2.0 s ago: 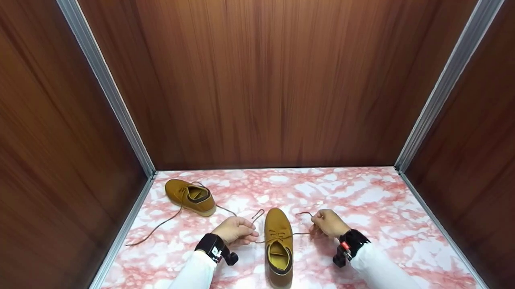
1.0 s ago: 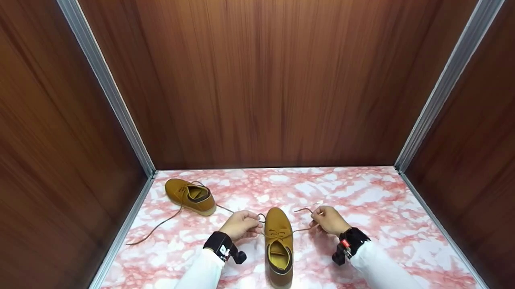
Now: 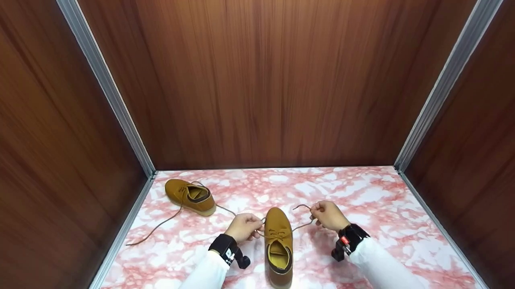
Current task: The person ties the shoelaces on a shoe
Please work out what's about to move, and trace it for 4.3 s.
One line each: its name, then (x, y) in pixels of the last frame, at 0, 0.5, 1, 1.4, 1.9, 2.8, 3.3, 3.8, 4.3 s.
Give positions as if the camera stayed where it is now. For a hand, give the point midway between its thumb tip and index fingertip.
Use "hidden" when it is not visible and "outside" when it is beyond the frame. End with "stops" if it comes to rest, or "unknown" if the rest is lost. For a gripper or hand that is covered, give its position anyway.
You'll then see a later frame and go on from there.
brown shoelace: (279, 234) (279, 234) (278, 233) (277, 233) (275, 232) (267, 231) (267, 230) stops
left hand: (266, 220) (268, 224) (263, 230) (262, 234) (262, 232) (263, 228) (264, 227) (263, 224) (260, 219)
right hand: (315, 209) (307, 201) (295, 195) (282, 198) (284, 205) (275, 234) (276, 237) (278, 233) (281, 230)

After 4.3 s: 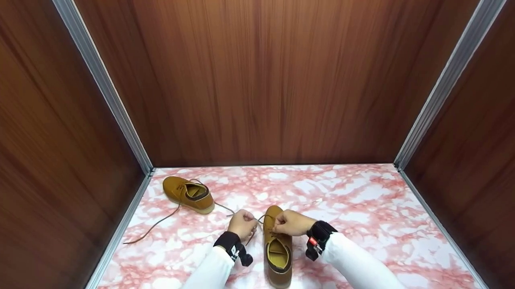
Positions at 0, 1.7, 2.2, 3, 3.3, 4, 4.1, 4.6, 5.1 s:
brown shoelace: (266, 226) (269, 225) (269, 224) (274, 227) (275, 229) stops
left hand: (259, 218) (258, 216) (259, 221) (272, 226) (275, 223) (274, 233) (273, 228) (277, 224) (280, 226)
right hand: (280, 229) (285, 222) (286, 223) (286, 223) (287, 223) (286, 223) (286, 223) (287, 220) (292, 221)

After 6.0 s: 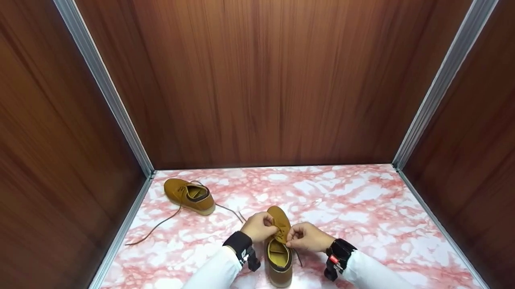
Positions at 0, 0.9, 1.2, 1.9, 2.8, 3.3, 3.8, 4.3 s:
left hand: (279, 224) (272, 222) (271, 223) (270, 224) (272, 223) (272, 225) (272, 225) (271, 233)
right hand: (292, 242) (291, 236) (291, 234) (294, 234) (287, 229) stops

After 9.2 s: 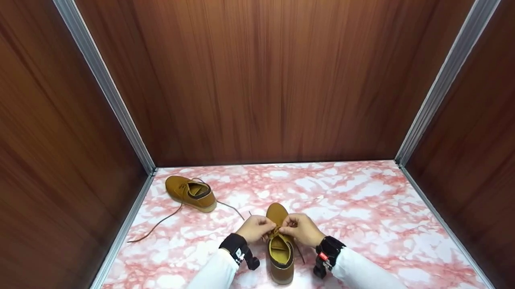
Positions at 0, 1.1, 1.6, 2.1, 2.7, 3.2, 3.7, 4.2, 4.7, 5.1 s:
left hand: (280, 224) (281, 228) (281, 227) (277, 224) (270, 222) (266, 222) (271, 220) (271, 223) (268, 224) (266, 224)
right hand: (286, 227) (293, 233) (289, 239) (293, 230) (301, 225) (305, 224) (297, 227) (299, 227) (304, 223) (307, 223)

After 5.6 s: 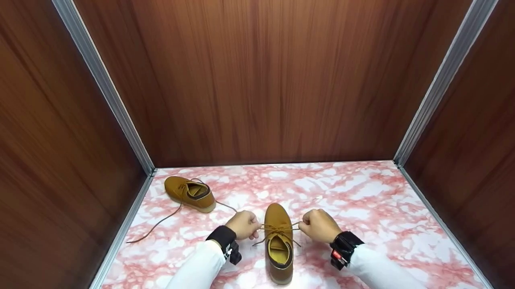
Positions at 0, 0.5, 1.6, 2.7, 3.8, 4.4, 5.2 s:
left hand: (263, 225) (260, 227) (256, 226) (254, 233) (261, 231) (270, 241) (275, 243)
right hand: (309, 224) (312, 224) (314, 225) (317, 229) (306, 231) (298, 248) (291, 252)

